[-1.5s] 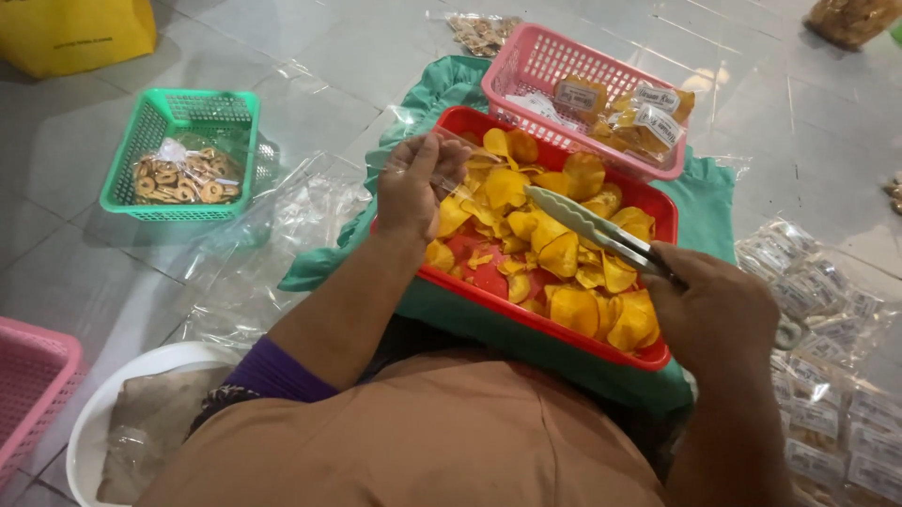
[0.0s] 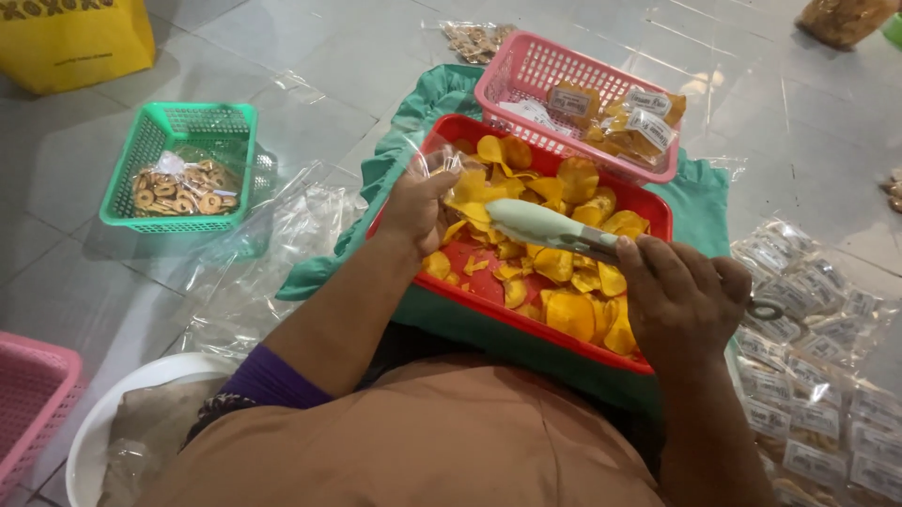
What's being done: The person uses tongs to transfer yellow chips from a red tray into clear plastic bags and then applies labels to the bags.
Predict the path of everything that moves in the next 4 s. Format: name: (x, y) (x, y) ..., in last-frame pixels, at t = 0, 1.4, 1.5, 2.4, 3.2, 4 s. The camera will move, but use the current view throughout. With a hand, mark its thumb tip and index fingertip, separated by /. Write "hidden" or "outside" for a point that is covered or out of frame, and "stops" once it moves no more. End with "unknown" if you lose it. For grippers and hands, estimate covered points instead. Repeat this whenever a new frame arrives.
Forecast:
metal tongs with pale green tips: (599, 244) (588, 234) (595, 239) (644, 240) (650, 223) (654, 286)
small clear plastic bag: (454, 176) (487, 161) (490, 162) (465, 175) (466, 184) (460, 176)
left hand: (452, 173)/(447, 150) (521, 188)/(515, 180) (494, 171)/(494, 186) (462, 183)/(469, 184) (464, 189)/(472, 191) (446, 180)/(472, 169)
right hand: (630, 249)/(626, 238) (617, 259)/(630, 243) (622, 260)/(638, 244) (663, 259)/(674, 236) (666, 235)/(668, 227) (676, 309)/(679, 261)

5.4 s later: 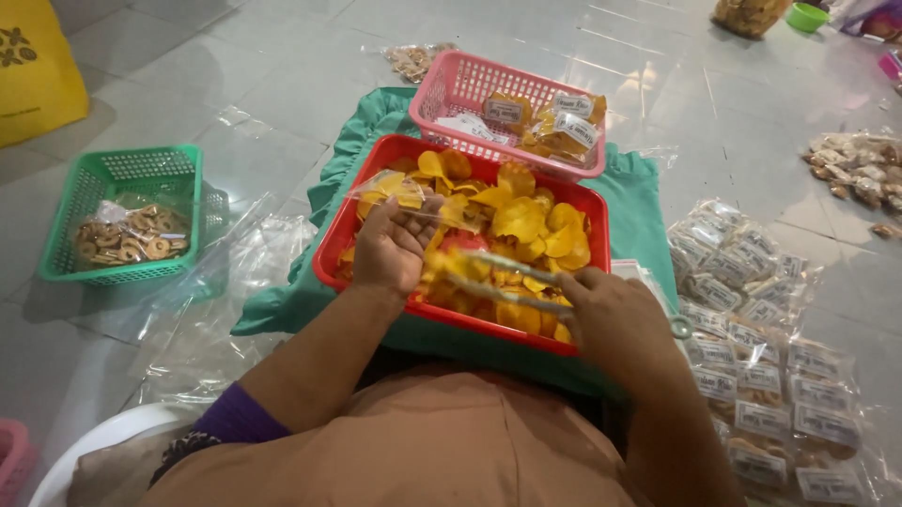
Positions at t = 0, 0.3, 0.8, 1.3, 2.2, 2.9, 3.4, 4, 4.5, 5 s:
metal tongs with pale green tips: (543, 289) (593, 279) (643, 247) (600, 221) (648, 254) (619, 226) (585, 215) (601, 225) (627, 238) (602, 278)
small clear plastic bag: (404, 199) (405, 196) (408, 198) (404, 189) (418, 198) (422, 199) (421, 197) (423, 200) (413, 201) (401, 191)
left hand: (389, 195)/(405, 197) (386, 193)/(413, 190) (393, 197)/(423, 190) (397, 191)/(407, 191) (405, 206)/(422, 190) (411, 195)/(411, 204) (415, 197)/(406, 213) (418, 204)/(407, 214) (407, 201)/(398, 213) (399, 208)/(391, 207)
right hand: (566, 316)/(559, 278) (613, 315)/(623, 266) (652, 274)/(672, 260) (622, 257)/(633, 230) (658, 272)/(684, 272) (627, 254)/(641, 215) (599, 228)/(604, 217) (620, 229)/(618, 216) (645, 258)/(644, 232) (633, 309)/(632, 269)

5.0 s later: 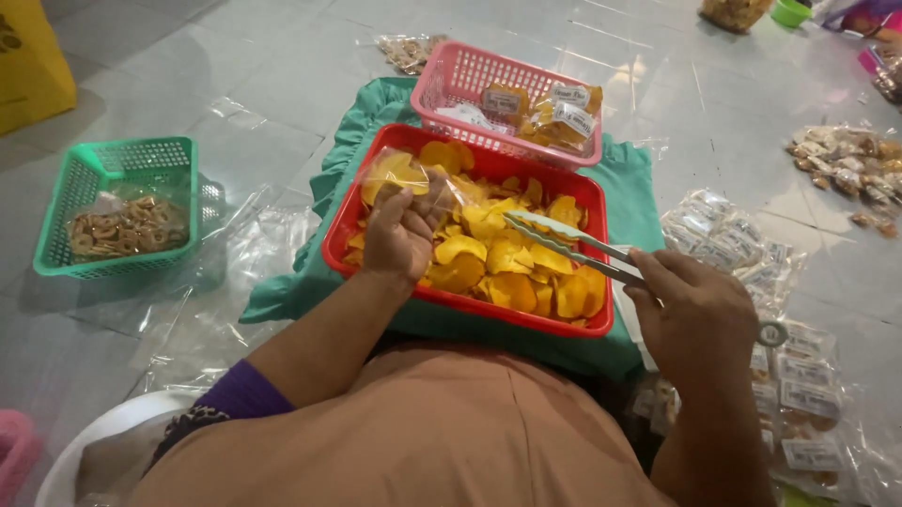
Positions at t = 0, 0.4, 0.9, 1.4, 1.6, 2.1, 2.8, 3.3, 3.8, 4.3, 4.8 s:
metal tongs with pale green tips: (609, 261) (587, 246) (553, 250) (546, 245) (544, 245) (545, 248) (648, 265) (639, 245) (622, 261) (621, 250) (602, 241)
small clear plastic bag: (410, 179) (408, 176) (415, 182) (421, 177) (425, 174) (431, 177) (417, 184) stops
left hand: (408, 196)/(400, 195) (413, 186)/(400, 190) (412, 185)/(396, 194) (433, 198)/(418, 184) (437, 195)/(422, 182) (442, 197)/(427, 186) (417, 192)/(414, 177) (419, 192)/(416, 177) (419, 192)/(415, 176) (418, 189)/(406, 184) (419, 188)/(406, 182)
right hand: (639, 289)/(638, 251) (598, 273)/(611, 242) (565, 273)/(573, 243) (558, 268)/(569, 239) (559, 267)/(568, 239) (563, 268)/(569, 242) (665, 291)/(674, 249) (647, 269)/(673, 230) (632, 291)/(651, 247) (624, 280)/(650, 235) (602, 267)/(630, 229)

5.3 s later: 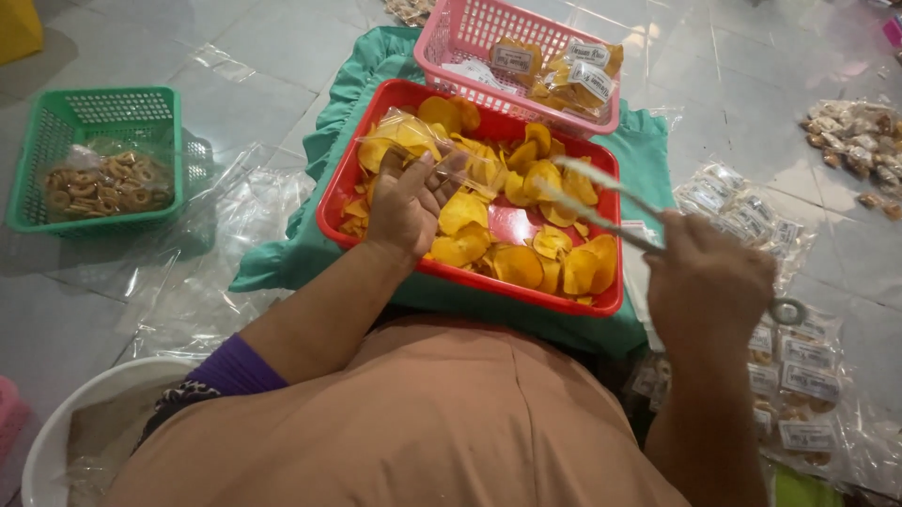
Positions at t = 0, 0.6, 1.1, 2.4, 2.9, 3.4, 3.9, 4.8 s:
metal tongs with pale green tips: (637, 225) (607, 227) (639, 238) (646, 258) (634, 263) (561, 221) (611, 227) (670, 234)
right hand: (656, 241)/(671, 208) (620, 247)/(641, 205) (646, 272)/(669, 224) (658, 273)/(671, 242) (645, 287)/(651, 249) (571, 255)/(583, 200) (625, 245)/(639, 210) (679, 258)/(699, 217)

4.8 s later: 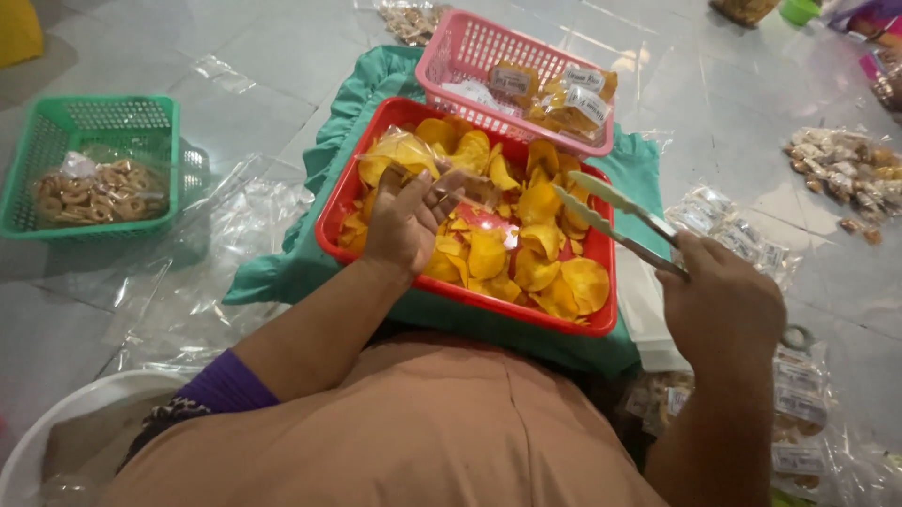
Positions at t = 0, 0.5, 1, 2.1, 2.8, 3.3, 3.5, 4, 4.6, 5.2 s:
metal tongs with pale green tips: (662, 249) (650, 269) (621, 254) (625, 237) (599, 242) (567, 235) (564, 237) (582, 239) (578, 248) (580, 248)
small clear plastic bag: (420, 163) (419, 163) (420, 162) (424, 164) (438, 168) (439, 165) (439, 167) (444, 164) (443, 172) (451, 178)
yellow chip: hidden hidden hidden (516, 197) (480, 194) (458, 174) (457, 177) (464, 175) (456, 191) (460, 191)
left hand: (426, 178)/(415, 162) (425, 177)/(413, 158) (425, 171)/(412, 165) (425, 174)/(424, 159) (434, 173)/(428, 175) (436, 178)/(436, 167) (436, 176)/(428, 179) (432, 177)/(435, 166) (417, 166)/(428, 188) (438, 178)/(456, 181)
right hand: (672, 273)/(691, 233) (654, 293)/(667, 253) (628, 276)/(637, 240) (645, 229)/(636, 228) (599, 257)/(617, 234) (575, 244)/(585, 230) (577, 245)/(582, 230) (617, 256)/(610, 237) (597, 256)/(600, 249) (608, 259)/(596, 250)

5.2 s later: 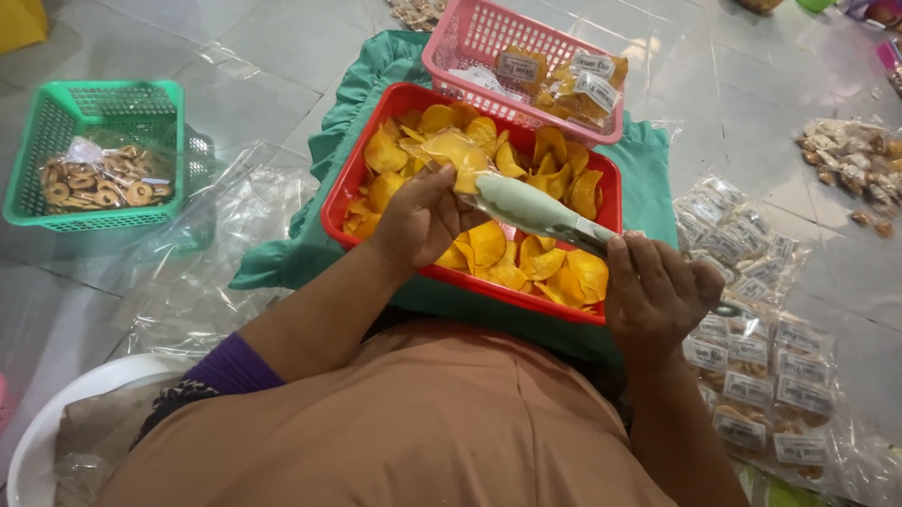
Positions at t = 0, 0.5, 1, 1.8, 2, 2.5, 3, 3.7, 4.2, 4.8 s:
metal tongs with pale green tips: (589, 237) (590, 233) (587, 227) (672, 267) (666, 275) (744, 258) (631, 248) (611, 237) (686, 246) (641, 266)
small clear plastic bag: (458, 163) (456, 153) (456, 147) (512, 237) (513, 249) (500, 175) (468, 154) (447, 145) (458, 152) (460, 149)
left hand: (445, 162)/(464, 167) (464, 180)/(471, 158) (470, 190)/(450, 175) (485, 219)/(502, 196) (498, 244)/(510, 235) (464, 189)/(480, 168) (449, 181)/(455, 154) (442, 177)/(440, 146) (449, 182)/(448, 155) (450, 180)/(447, 152)
right hand: (617, 248)/(606, 239) (608, 238)/(606, 234) (602, 232)/(608, 230) (704, 247)/(699, 274) (695, 260)/(692, 284) (784, 267)/(814, 259) (642, 260)/(663, 248) (627, 251)/(629, 244) (694, 267)/(706, 223) (643, 296)/(664, 249)

